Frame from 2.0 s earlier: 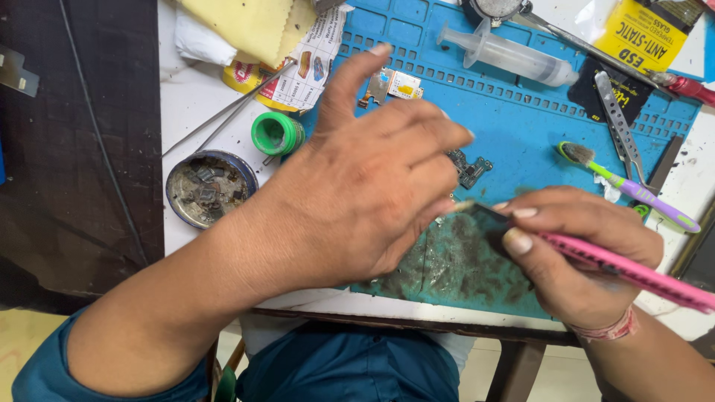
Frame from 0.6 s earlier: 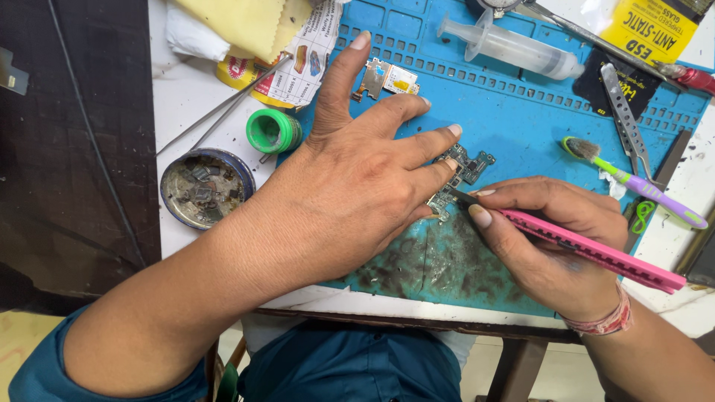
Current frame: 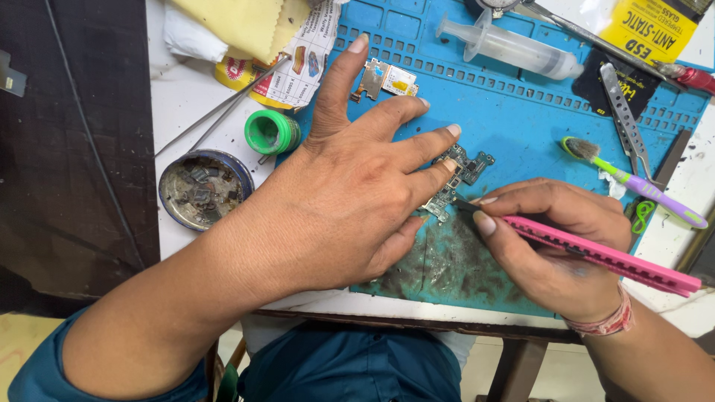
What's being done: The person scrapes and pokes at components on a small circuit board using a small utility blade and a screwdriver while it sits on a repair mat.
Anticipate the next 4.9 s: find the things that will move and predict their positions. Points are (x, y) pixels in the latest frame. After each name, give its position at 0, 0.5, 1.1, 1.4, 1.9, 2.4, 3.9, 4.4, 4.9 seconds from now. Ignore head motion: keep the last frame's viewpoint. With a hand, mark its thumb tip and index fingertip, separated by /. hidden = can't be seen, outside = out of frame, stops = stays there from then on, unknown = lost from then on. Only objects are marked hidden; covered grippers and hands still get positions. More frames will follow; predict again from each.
pink utility knife: (581, 247) (568, 251) (565, 250) stops
right hand: (483, 215)/(490, 204) (474, 222)/(480, 212) stops

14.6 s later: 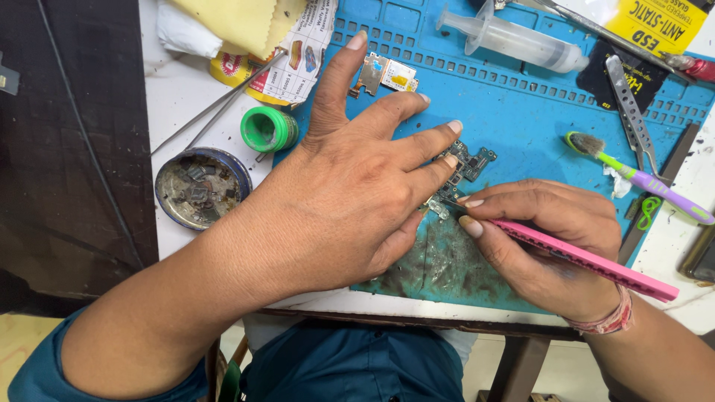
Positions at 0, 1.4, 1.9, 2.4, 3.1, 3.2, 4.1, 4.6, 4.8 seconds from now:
pink utility knife: (563, 249) (561, 250) (564, 248) (560, 251) (558, 251) (556, 252) (596, 262) (569, 242) (566, 242)
left hand: (416, 222)/(445, 164) (415, 224)/(447, 164) (415, 223)/(446, 162) (414, 224)/(445, 164) (414, 224)/(447, 163) (414, 225)/(446, 165) (455, 217)/(440, 203) (424, 214)/(428, 196) (418, 221)/(431, 194)
right hand: (470, 220)/(477, 207) (470, 222)/(476, 207) (470, 218)/(479, 204) (470, 222)/(474, 210) (470, 223)/(474, 209) (470, 225)/(473, 210) (499, 240)/(512, 224) (479, 218)/(484, 205) (477, 217)/(480, 204)

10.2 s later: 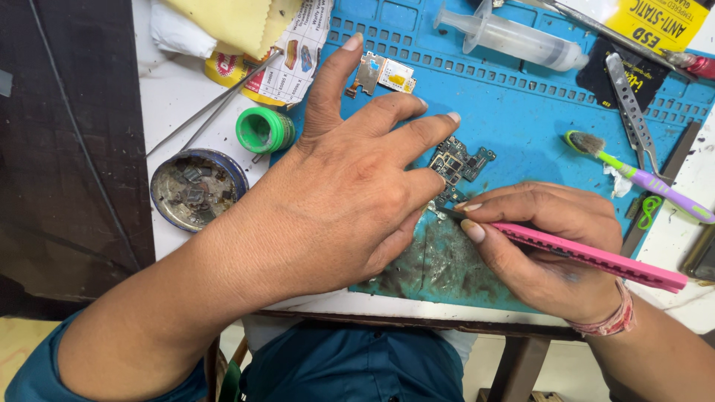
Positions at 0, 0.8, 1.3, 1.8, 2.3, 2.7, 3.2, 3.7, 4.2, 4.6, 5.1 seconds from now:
pink utility knife: (565, 247) (565, 247) (570, 247) (580, 246) (580, 246) (587, 246) (593, 238) (586, 254) (570, 254) stops
small phone circuit board: (452, 171) (453, 171) (453, 172) (454, 172) (454, 172) (453, 172) (450, 182) (432, 187) stops
left hand: (413, 226)/(426, 194) (416, 226)/(430, 193) (416, 225)/(429, 195) (417, 223)/(430, 193) (417, 224)/(431, 194) (415, 224)/(431, 190) (432, 213)/(459, 146) (432, 229)/(433, 141) (429, 226)/(430, 146) stops
right hand: (472, 221)/(475, 212) (472, 223)/(475, 212) (476, 223)/(478, 212) (481, 219)/(485, 211) (483, 219)/(485, 213) (486, 219)/(491, 211) (500, 206)/(508, 190) (494, 204)/(503, 188) (482, 210)/(488, 195) stops

